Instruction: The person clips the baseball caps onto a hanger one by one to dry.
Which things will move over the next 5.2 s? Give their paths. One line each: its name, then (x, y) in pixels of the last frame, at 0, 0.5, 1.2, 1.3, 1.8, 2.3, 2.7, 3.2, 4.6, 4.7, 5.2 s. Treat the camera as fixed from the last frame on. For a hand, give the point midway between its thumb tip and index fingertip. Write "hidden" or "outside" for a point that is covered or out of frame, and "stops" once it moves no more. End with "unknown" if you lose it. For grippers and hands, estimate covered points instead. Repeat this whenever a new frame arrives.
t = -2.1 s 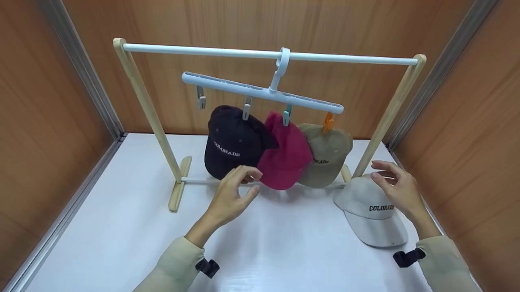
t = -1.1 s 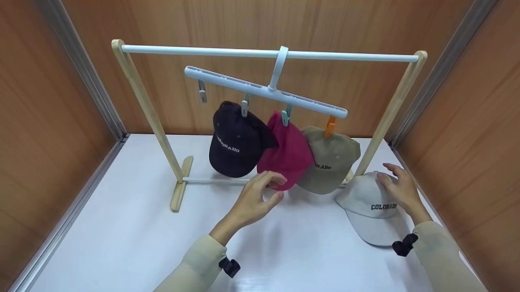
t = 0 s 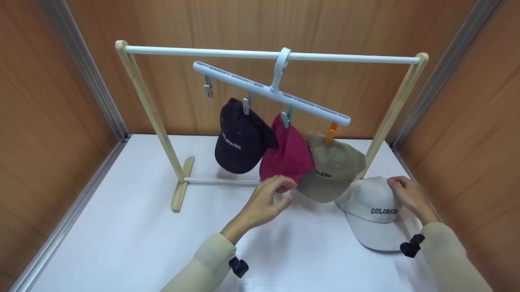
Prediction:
white baseball cap: (373, 213) (376, 209) (376, 202) (378, 202) (381, 200) (387, 203) (391, 205) (389, 207) (371, 213) (367, 214) (358, 209)
left hand: (290, 193) (296, 191) (301, 184) (301, 183) (310, 183) (317, 183) (321, 184) (324, 184) (328, 182) stops
right hand: (387, 179) (388, 174) (385, 165) (386, 165) (386, 163) (390, 167) (391, 169) (389, 172) (377, 178) (375, 179) (366, 174)

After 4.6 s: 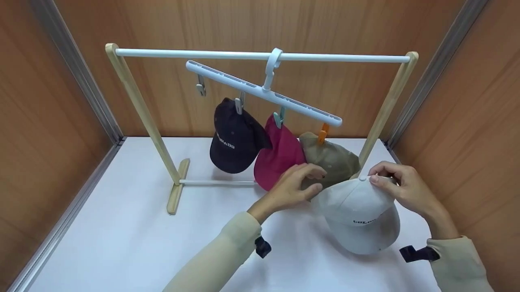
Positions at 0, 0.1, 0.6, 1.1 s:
white baseball cap: (360, 214) (356, 215) (347, 210) (333, 213)
right hand: (367, 180) (365, 180) (357, 176) (345, 177)

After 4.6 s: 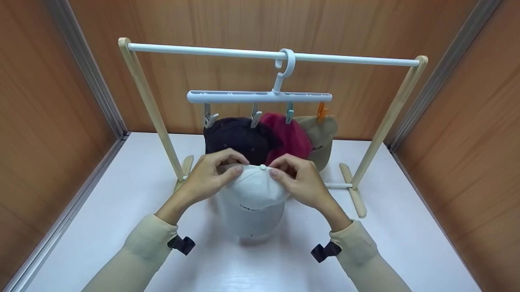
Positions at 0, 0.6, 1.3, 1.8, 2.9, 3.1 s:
white baseball cap: (253, 201) (238, 200) (227, 195) (222, 191) (221, 184) (222, 183)
left hand: (241, 167) (225, 163) (211, 156) (205, 149) (200, 139) (201, 134)
right hand: (266, 171) (250, 168) (238, 162) (232, 155) (228, 146) (227, 144)

